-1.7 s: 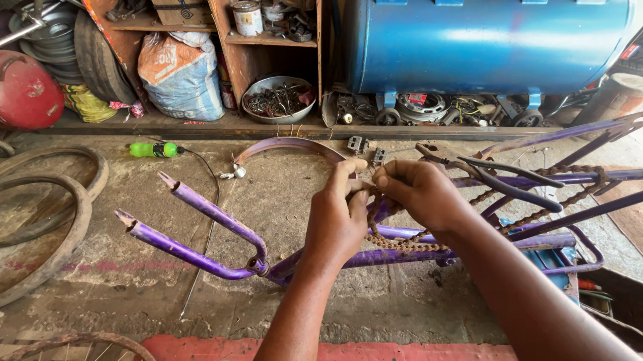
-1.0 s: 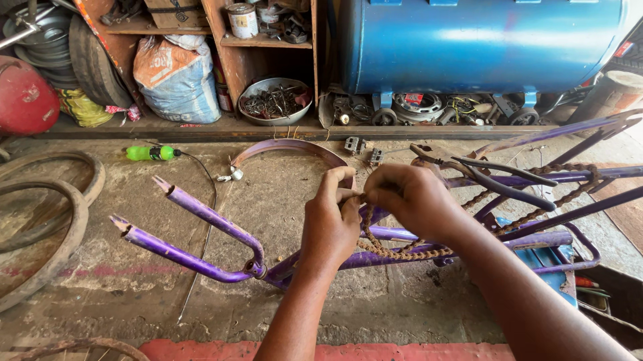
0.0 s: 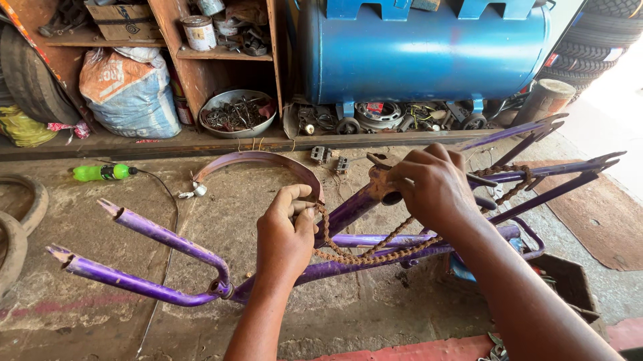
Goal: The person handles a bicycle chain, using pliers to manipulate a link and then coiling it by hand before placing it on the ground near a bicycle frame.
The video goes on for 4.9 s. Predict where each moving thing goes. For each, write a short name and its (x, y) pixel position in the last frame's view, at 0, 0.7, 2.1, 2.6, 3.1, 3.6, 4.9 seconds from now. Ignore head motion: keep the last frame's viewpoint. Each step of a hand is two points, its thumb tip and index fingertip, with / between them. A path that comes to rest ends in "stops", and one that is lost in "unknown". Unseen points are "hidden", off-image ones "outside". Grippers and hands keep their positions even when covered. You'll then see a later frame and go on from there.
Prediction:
rusty bicycle chain: (380, 259) (339, 264) (379, 287) (377, 292) (368, 293) (370, 283) (365, 286)
large metal pliers: (476, 183) (476, 183) (422, 152) (345, 195) (334, 199) (337, 199) (325, 195)
left hand: (311, 209)/(310, 191) (308, 207)/(307, 190) (305, 211)/(315, 204) (300, 209)/(308, 198) (302, 210)/(309, 198) (301, 211)/(306, 201) (287, 208)/(293, 195)
right hand: (395, 179)/(393, 181) (320, 223)/(328, 210) (456, 170)/(445, 165) (410, 195)/(391, 165) (397, 193)/(380, 159) (405, 200)/(393, 176) (394, 199)/(375, 163)

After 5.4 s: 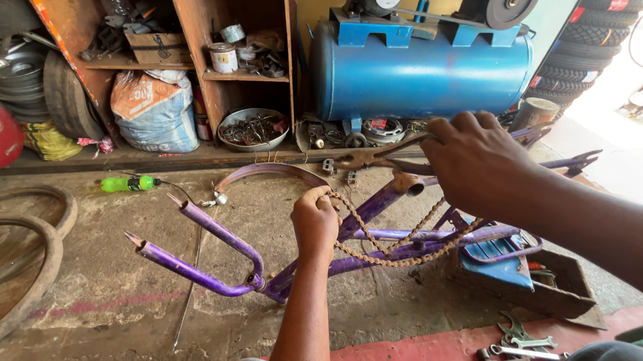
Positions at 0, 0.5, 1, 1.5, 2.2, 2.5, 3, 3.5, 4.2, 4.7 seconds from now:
large metal pliers: (382, 157) (375, 183) (374, 184) (372, 184) (381, 189) (396, 154) (381, 183) (375, 186) (381, 193) (436, 155)
left hand: (324, 197)/(328, 188) (325, 197)/(329, 188) (327, 197)/(330, 188) (331, 198)/(333, 193) (333, 199)/(338, 190) (336, 190)/(342, 185) (334, 190)/(339, 186) (330, 191)/(337, 188) (335, 195)/(341, 191) (323, 193)/(331, 191)
right hand: (446, 164)/(435, 148) (428, 188)/(415, 156) (425, 188)/(415, 158) (427, 183)/(416, 161) (442, 200)/(436, 182) (432, 185)/(439, 185) (443, 191)/(421, 156) (437, 194)/(433, 175) (441, 208)/(414, 175) (445, 191)/(448, 184)

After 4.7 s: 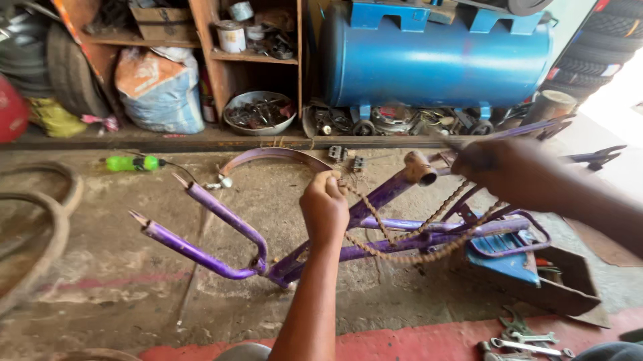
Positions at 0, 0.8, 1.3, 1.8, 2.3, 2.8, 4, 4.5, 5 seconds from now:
rusty bicycle chain: (407, 260) (401, 262) (403, 260) (416, 270) (406, 267) (410, 266) (396, 261) stops
large metal pliers: (447, 143) (382, 184) (380, 181) (391, 190) (395, 184) (469, 159) (453, 161) stops
right hand: (456, 180)/(458, 173) (440, 198)/(418, 161) (440, 189)/(428, 169) (455, 207)/(432, 178) (453, 202)/(432, 170) (476, 185)/(488, 183) (348, 193)/(351, 186) (353, 189)/(352, 182) (352, 188)/(351, 179)

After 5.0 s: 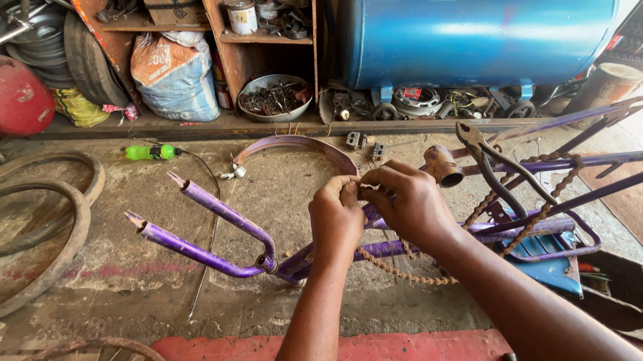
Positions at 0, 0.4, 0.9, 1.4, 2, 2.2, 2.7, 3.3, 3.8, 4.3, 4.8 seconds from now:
rusty bicycle chain: (417, 280) (419, 276) (424, 275) (422, 271) (422, 265) (422, 265) (415, 247) (404, 239) (404, 238) (411, 254) (416, 248)
left hand: (354, 181)/(361, 183) (354, 182)/(362, 182) (355, 183)/(356, 174) (353, 184)/(356, 180) (360, 194)/(361, 191) (359, 200)/(357, 200) (360, 200)/(358, 206) (355, 197)/(355, 208) (365, 187)/(364, 202) (364, 184)/(370, 196) (368, 183)/(374, 193)
right hand: (366, 191)/(365, 180) (368, 193)/(366, 180) (375, 187)/(370, 180) (379, 172)/(374, 175) (373, 191)/(369, 189) (372, 189)/(369, 188) (374, 189)/(370, 185) (374, 192)/(370, 190) (375, 186)/(370, 184) (377, 183)/(373, 180) (379, 180)/(374, 181)

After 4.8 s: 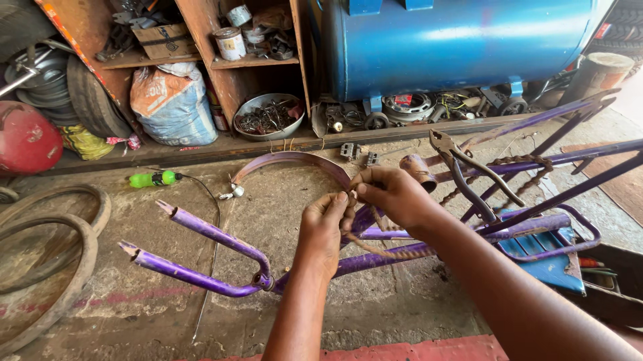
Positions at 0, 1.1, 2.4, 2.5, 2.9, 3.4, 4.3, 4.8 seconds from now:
rusty bicycle chain: (397, 255) (401, 219) (444, 194) (448, 194) (449, 196) (441, 194) (483, 144) (410, 215)
left hand: (347, 195)/(354, 204) (375, 181)/(373, 175) (358, 202)/(358, 197) (358, 203)/(356, 199) (345, 213)/(344, 209) (333, 207)/(333, 203) (331, 220)/(331, 218) (257, 232)/(259, 228)
right hand: (357, 191)/(353, 192) (374, 169)/(374, 161) (542, 228)/(546, 231) (551, 224)/(556, 229) outside (479, 226)/(490, 224) outside (535, 107)/(534, 105)

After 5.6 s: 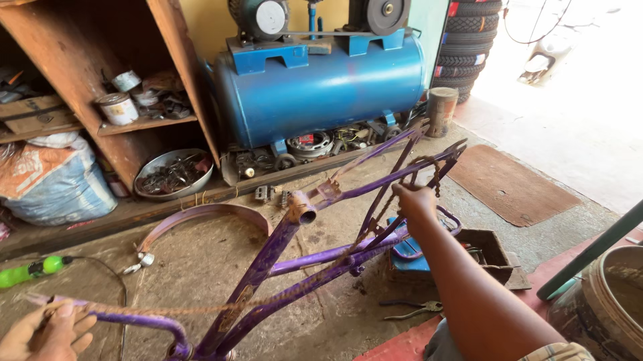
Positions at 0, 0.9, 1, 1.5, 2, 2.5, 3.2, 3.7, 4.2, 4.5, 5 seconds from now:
rusty bicycle chain: (311, 282) (285, 316) (294, 331) (268, 321) (287, 291) (256, 305) (265, 328) (246, 336) (236, 334) (269, 336) (246, 329)
left hand: (69, 302)/(72, 301) (208, 233)/(213, 232) (230, 219)/(237, 217) (238, 210)/(240, 213) (193, 225)/(192, 207) (194, 227)/(186, 204) (216, 228)/(199, 194) (200, 222)/(199, 209) (207, 223)/(205, 210) (213, 223)/(213, 214) (204, 214)/(209, 211)
right hand: (393, 187)/(395, 187) (315, 210)/(317, 215) (301, 205)/(297, 205) (278, 164)/(261, 172) (255, 159)/(239, 163) (236, 195)/(226, 194) (220, 218)/(215, 211) (228, 214)/(214, 193) (223, 213)/(211, 195) (227, 212)/(218, 197) (230, 200)/(217, 215)

